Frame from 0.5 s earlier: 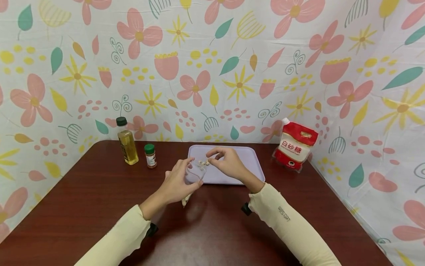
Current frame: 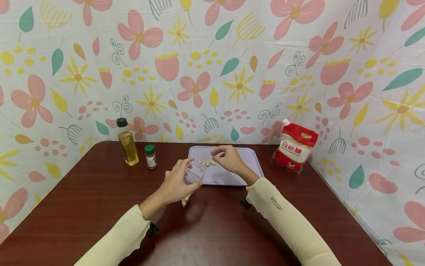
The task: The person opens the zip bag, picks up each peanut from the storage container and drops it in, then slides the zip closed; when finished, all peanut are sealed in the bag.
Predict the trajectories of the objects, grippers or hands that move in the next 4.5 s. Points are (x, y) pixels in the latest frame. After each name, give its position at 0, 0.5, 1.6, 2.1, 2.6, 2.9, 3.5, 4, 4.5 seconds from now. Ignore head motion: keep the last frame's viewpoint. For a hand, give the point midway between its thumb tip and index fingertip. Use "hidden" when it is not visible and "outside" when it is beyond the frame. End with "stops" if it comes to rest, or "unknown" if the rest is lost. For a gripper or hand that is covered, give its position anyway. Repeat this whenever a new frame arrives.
peanut in shell: (212, 163) (212, 163) (211, 163) (212, 163) (209, 161) (207, 159) (198, 162) hidden hidden
right hand: (218, 156) (220, 156) (220, 164) (220, 163) (216, 161) (214, 159) (206, 163) (204, 163) (209, 157)

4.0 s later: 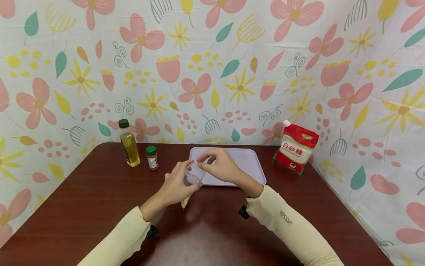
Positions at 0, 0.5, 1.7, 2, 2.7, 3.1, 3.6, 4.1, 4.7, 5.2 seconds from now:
peanut in shell: (208, 165) (208, 165) (208, 165) (208, 165) (209, 163) (209, 163) (210, 163) (208, 161) (207, 158) (201, 161)
right hand: (205, 164) (209, 158) (215, 162) (215, 164) (217, 165) (217, 165) (218, 164) (216, 162) (215, 161) (208, 163)

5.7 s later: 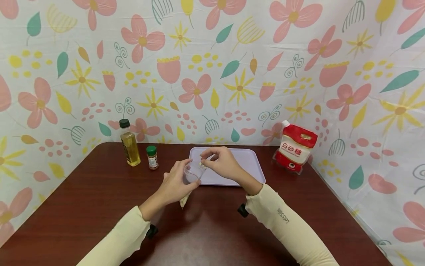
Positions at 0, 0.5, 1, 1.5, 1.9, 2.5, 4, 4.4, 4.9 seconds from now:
right hand: (208, 160) (211, 163) (210, 168) (211, 170) (212, 169) (212, 163) (212, 160) (211, 163) (212, 165)

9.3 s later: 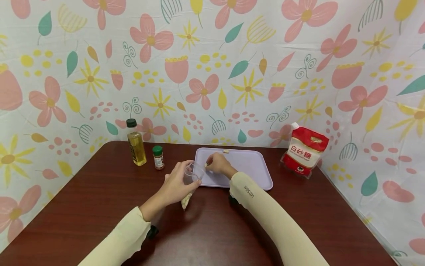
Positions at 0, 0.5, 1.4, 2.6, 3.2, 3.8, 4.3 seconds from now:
right hand: (213, 167) (214, 164) (210, 161) (217, 156) (231, 151) (234, 152) (231, 151)

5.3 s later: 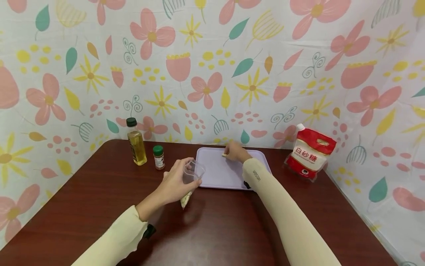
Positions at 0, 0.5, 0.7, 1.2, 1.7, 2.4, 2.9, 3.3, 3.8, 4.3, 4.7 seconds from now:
clear zip bag: (191, 183) (195, 184) (198, 185) (204, 186) (204, 186) (208, 185) (215, 187) (218, 189) (212, 188) (215, 190) (219, 193)
left hand: (205, 170) (209, 170) (212, 170) (217, 170) (217, 169) (218, 170) (215, 174) (213, 174) (216, 173) (217, 175) (222, 177)
right hand: (231, 156) (229, 153) (229, 152) (226, 157) (220, 165) (222, 179) (234, 174) (239, 173) (227, 174) (223, 177) (223, 178)

